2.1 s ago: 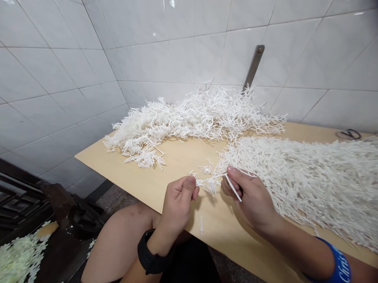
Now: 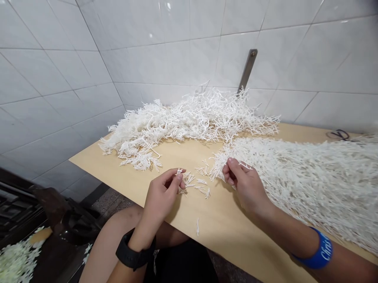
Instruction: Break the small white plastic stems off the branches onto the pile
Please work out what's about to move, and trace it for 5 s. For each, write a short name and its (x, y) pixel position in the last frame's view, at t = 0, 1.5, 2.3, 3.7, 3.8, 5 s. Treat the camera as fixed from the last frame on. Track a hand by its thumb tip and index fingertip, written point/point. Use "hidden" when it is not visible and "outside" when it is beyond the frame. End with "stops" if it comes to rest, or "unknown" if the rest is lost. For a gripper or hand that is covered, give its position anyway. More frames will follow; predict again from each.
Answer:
white plastic branch sprig: (224, 167) (207, 172) (199, 177) (210, 182) (211, 181) hidden
left hand: (183, 174)/(186, 175) (204, 177)/(208, 180) (185, 175)/(187, 180) (203, 183)/(208, 174) (208, 186)/(213, 181) (180, 183)/(183, 171)
right hand: (227, 158)/(225, 175) (215, 170)/(207, 175) (206, 181)/(210, 192) (207, 177)/(207, 185) (209, 177)/(210, 189) (241, 109)/(239, 98)

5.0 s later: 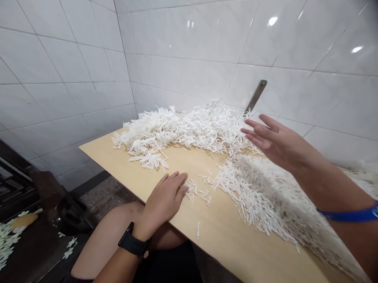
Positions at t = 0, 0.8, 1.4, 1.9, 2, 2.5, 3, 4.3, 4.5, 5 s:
white plastic branch cluster: hidden hidden (149, 165) (150, 165) (151, 163) (185, 178) (187, 182) (178, 176) (182, 181) (186, 183)
left hand: (187, 188)/(190, 178) (168, 180)/(173, 176) (160, 182)/(166, 182) (147, 168)/(152, 161) (149, 167)/(152, 169) (181, 156)/(184, 166) (193, 174)/(190, 185) (180, 166)/(177, 179) (184, 169)/(182, 181) (189, 174)/(184, 186)
right hand: (253, 134)/(251, 123) (215, 182)/(213, 170) (155, 164)/(158, 166) (151, 168)/(153, 167) (154, 171)/(156, 173) (197, 179)/(196, 194) (202, 176)/(200, 186) (200, 198)/(203, 216) (205, 185)/(197, 185) (194, 185)/(196, 196)

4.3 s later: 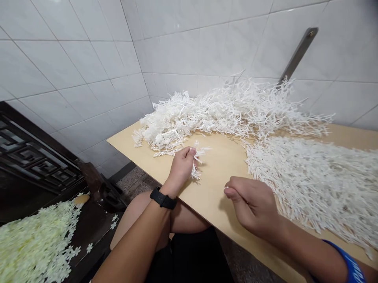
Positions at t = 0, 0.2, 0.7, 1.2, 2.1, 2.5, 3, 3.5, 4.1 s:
white plastic branch cluster: (197, 160) (203, 165) (207, 167) (205, 167) (197, 161) (200, 162) (205, 166) (197, 162) (197, 161)
left hand: (199, 150)/(197, 164) (203, 152)/(203, 165) (210, 158)/(205, 170) (205, 157)/(204, 170) (197, 151)/(197, 163) (202, 153)/(200, 163) (211, 163)/(206, 172) (203, 155)/(202, 161) (202, 154)/(201, 162)
right hand: (225, 183)/(231, 202) (229, 170)/(220, 170) (217, 170)/(220, 181) (213, 178)/(225, 195) (242, 167)/(226, 161) (227, 170)/(223, 170) (213, 172)/(228, 187) (223, 171)/(220, 177) (241, 164)/(247, 173)

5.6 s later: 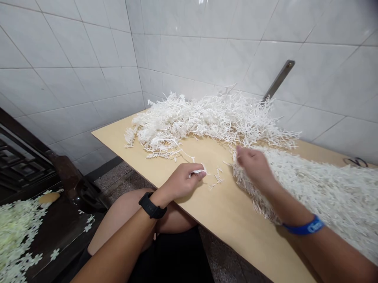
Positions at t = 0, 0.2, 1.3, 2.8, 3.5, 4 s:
white plastic branch cluster: (198, 172) (201, 170) (200, 171) (204, 175) (206, 180) (202, 178)
left hand: (208, 172)/(198, 183) (207, 170)/(204, 181) (207, 174)/(210, 167) (209, 177)/(212, 182) (210, 176)/(205, 187) (208, 173)/(197, 182)
right hand: (234, 148)/(248, 166) (236, 159)/(231, 164) (232, 164)/(224, 164) (207, 185)/(195, 167) (205, 181)/(205, 176) (208, 178)/(218, 188)

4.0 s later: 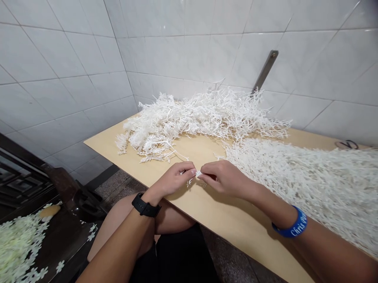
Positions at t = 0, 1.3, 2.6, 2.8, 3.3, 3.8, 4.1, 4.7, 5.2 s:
white plastic branch cluster: (195, 175) (187, 165) (194, 176) (197, 169) (199, 169) (202, 169) (201, 170) (225, 155) (210, 164)
left hand: (199, 170)/(190, 181) (191, 160)/(194, 166) (195, 161)/(202, 159) (177, 149)/(180, 154) (199, 167)/(194, 159) (201, 171)/(200, 165) (203, 172)/(201, 179) (203, 175)/(197, 190) (206, 174)/(204, 182)
right hand: (200, 175)/(211, 184) (223, 163)/(222, 167) (190, 178)/(197, 181) (197, 166)/(204, 174) (198, 165)/(205, 174) (202, 163)/(207, 172) (200, 162)/(207, 173) (222, 144)/(230, 162) (211, 152)/(217, 166)

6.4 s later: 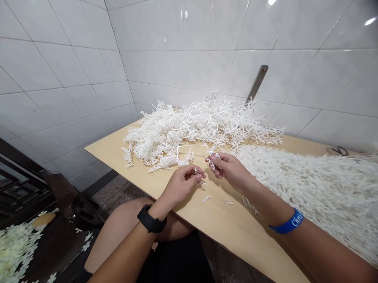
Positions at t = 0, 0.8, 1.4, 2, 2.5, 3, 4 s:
tangled white plastic branch: (170, 162) (172, 160) (166, 156) (168, 157) (164, 156) (168, 165) (173, 168)
left hand: (205, 176)/(205, 177) (170, 148)/(174, 151) (155, 146)/(167, 145) (165, 149)/(172, 151) (161, 149)/(169, 152) (168, 157)/(178, 159) (173, 161)/(182, 162)
right hand: (208, 156)/(210, 165) (176, 216)/(166, 194) (182, 178)/(180, 162) (195, 151)/(200, 142) (186, 152)/(186, 151) (208, 166)/(213, 175) (208, 170)/(209, 177)

